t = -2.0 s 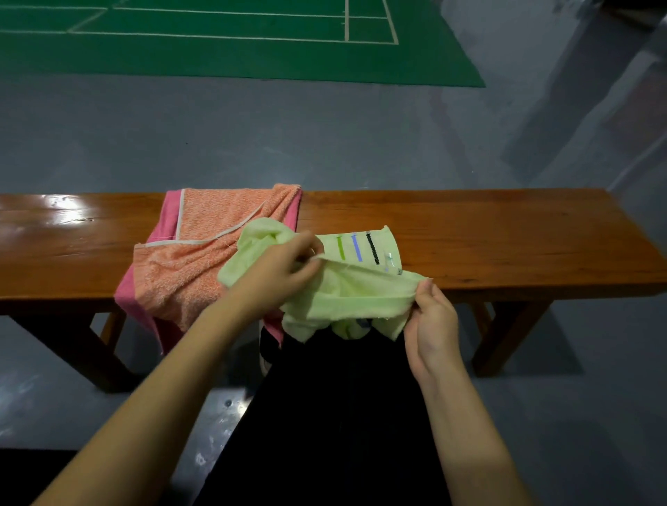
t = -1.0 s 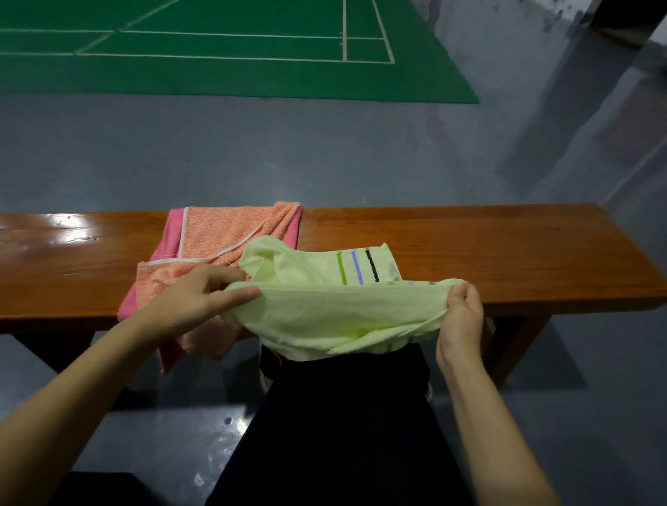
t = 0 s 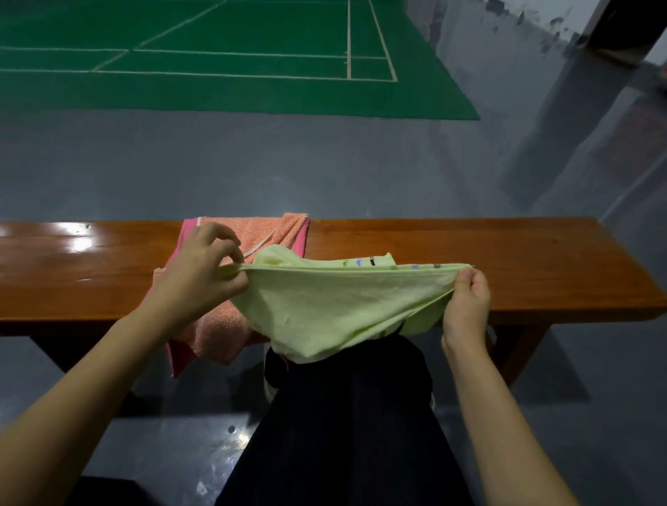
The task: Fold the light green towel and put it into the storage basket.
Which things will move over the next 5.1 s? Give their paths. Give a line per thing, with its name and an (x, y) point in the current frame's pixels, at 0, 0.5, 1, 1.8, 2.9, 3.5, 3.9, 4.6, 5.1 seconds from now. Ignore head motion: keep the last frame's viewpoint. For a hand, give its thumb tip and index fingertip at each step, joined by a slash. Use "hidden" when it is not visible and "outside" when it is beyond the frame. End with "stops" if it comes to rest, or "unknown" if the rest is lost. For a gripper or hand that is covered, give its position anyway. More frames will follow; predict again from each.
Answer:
light green towel: (339, 305) (325, 198) (329, 283) (331, 301) (343, 288) (335, 295) (340, 310) (340, 313) (368, 274)
left hand: (244, 276)/(242, 268) (152, 93)/(153, 96) (161, 109)/(166, 134) (236, 316)/(231, 325) (268, 245)/(255, 250) (290, 242)/(289, 242) (310, 274)/(318, 265) (269, 351)/(276, 351) (300, 255)/(294, 239)
right hand: (468, 266)/(450, 269) (534, 85)/(505, 106) (505, 123)/(480, 138) (449, 296)/(434, 300) (277, 265)/(289, 261) (303, 263)/(299, 255) (312, 283)/(306, 262) (349, 264)/(347, 257) (417, 208)/(420, 208)

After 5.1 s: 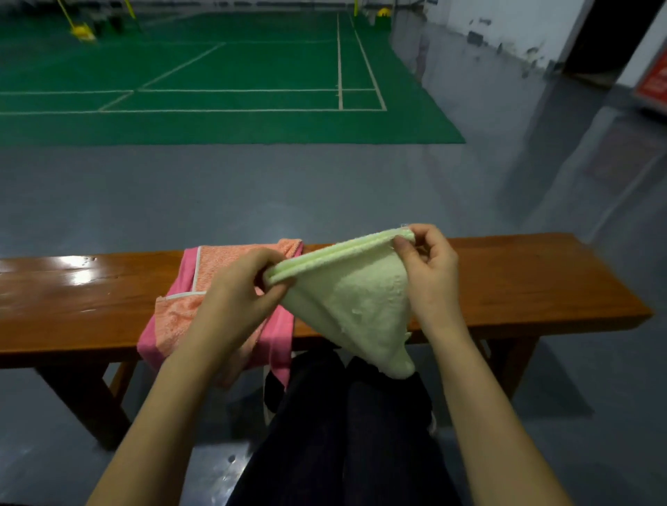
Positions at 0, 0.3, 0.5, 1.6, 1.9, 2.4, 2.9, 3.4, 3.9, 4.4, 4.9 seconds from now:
light green towel: (354, 294) (387, 250) (399, 266) (363, 328) (357, 314) (351, 312) (350, 317) (450, 319) outside outside outside
left hand: (292, 279)/(286, 265) (329, 171)/(331, 169) (332, 147)/(346, 158) (326, 330)/(329, 330) (318, 289)/(322, 285) (315, 273)/(310, 282) (322, 306)/(305, 314) (416, 280)/(415, 282) outside outside outside
right hand: (395, 233)/(397, 233) (488, 148)/(489, 152) (519, 130)/(518, 138) (419, 314)/(415, 313) (401, 276)/(399, 280) (380, 267)/(384, 271) (366, 302)/(381, 309) (492, 303)/(488, 302) outside outside outside

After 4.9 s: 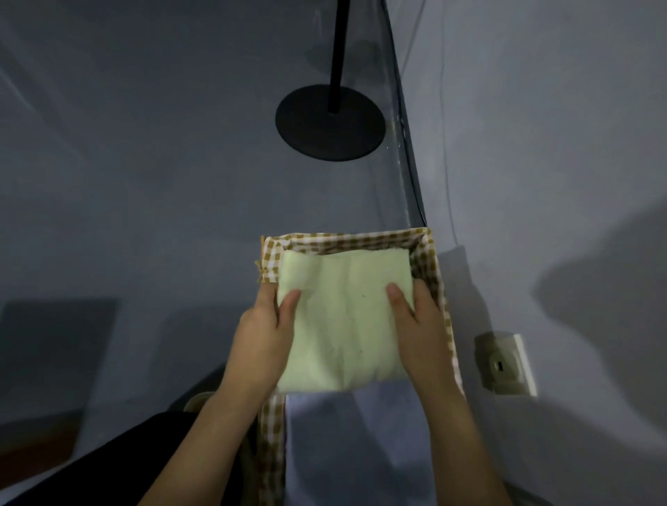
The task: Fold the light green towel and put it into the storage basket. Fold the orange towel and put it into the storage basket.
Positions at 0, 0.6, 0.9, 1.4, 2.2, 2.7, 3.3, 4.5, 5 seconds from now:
light green towel: (344, 318) (356, 305) (355, 301) (351, 307) (288, 342) hidden hidden hidden hidden
left hand: (294, 286)/(289, 296) (315, 277)/(308, 283) (312, 273)/(303, 278) (299, 298)/(302, 281) (196, 293)/(189, 301) unknown
right hand: (392, 283)/(389, 283) (395, 280)/(392, 281) (392, 275)/(389, 276) (388, 294)/(392, 286) (285, 276)/(291, 281) unknown

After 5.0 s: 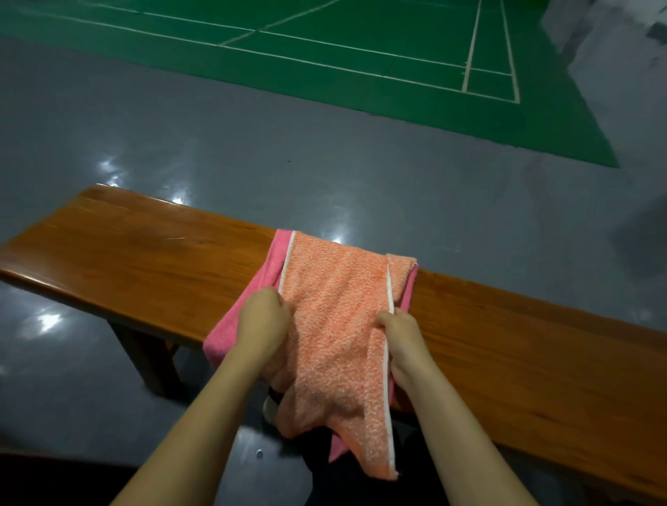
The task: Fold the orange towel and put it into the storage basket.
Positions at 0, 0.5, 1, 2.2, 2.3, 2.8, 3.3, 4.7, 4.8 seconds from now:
orange towel with white trim: (336, 339) (367, 345) (617, 308) (496, 501) (489, 496) outside outside outside outside
left hand: (289, 299)/(279, 306) (344, 280)/(349, 282) (588, 217)/(596, 203) (473, 504)/(452, 480) outside/(464, 483) (439, 478)/(437, 486) outside/(462, 489) (472, 490)/(460, 496) (444, 477)/(431, 452)
right hand: (376, 320)/(366, 312) (413, 283)/(401, 276) (652, 260)/(614, 224) outside/(458, 498) (456, 492)/(461, 499) outside (483, 490)/outside outside outside

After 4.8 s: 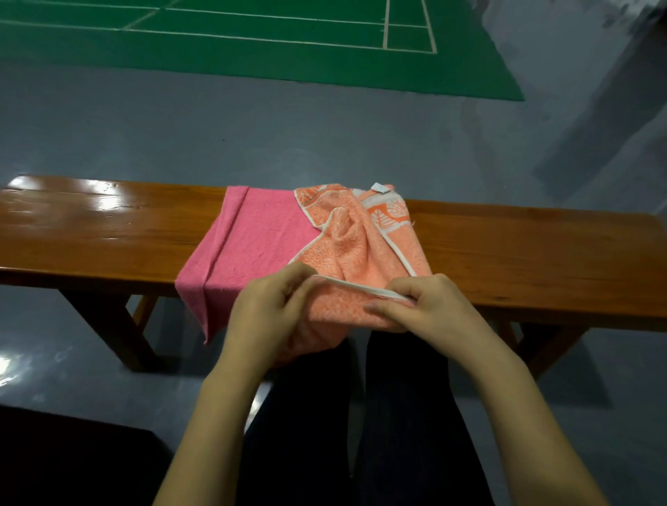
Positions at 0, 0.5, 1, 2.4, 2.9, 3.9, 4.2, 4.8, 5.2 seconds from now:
orange towel with white trim: (354, 266) (345, 260) (344, 282) (341, 275) (345, 286) (344, 263) (326, 262) (359, 305) (359, 318)
left hand: (322, 280)/(319, 276) (369, 298)/(366, 250) (288, 279)/(276, 287) (359, 298)/(351, 302) (316, 286)/(314, 292) (375, 289)/(375, 281) (389, 281)/(376, 284) (314, 330)/(288, 341) (316, 330)/(278, 333)
right hand: (364, 306)/(394, 322) (357, 300)/(355, 298) (395, 292)/(398, 291) (368, 313)/(382, 315) (399, 304)/(407, 281) (392, 268)/(370, 271) (395, 271)/(367, 281) (456, 269)/(434, 275) (478, 276)/(457, 280)

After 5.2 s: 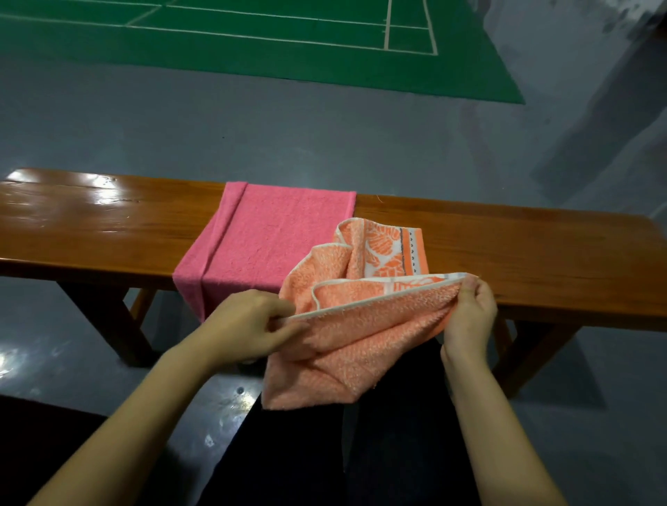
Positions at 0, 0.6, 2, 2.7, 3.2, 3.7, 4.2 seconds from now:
orange towel with white trim: (354, 313) (357, 313) (344, 159) (363, 100) (364, 279) (361, 277) (361, 270)
left hand: (311, 323)/(274, 327) (275, 307)/(262, 311) (142, 9)/(149, 25) outside (236, 260)/(245, 265) (312, 329)/(287, 309) (303, 280)/(307, 277)
right hand: (472, 273)/(451, 277) (481, 283)/(463, 281) (609, 39)/(560, 68) outside (505, 274)/(489, 273) (490, 272)/(475, 274) (446, 282)/(460, 255)

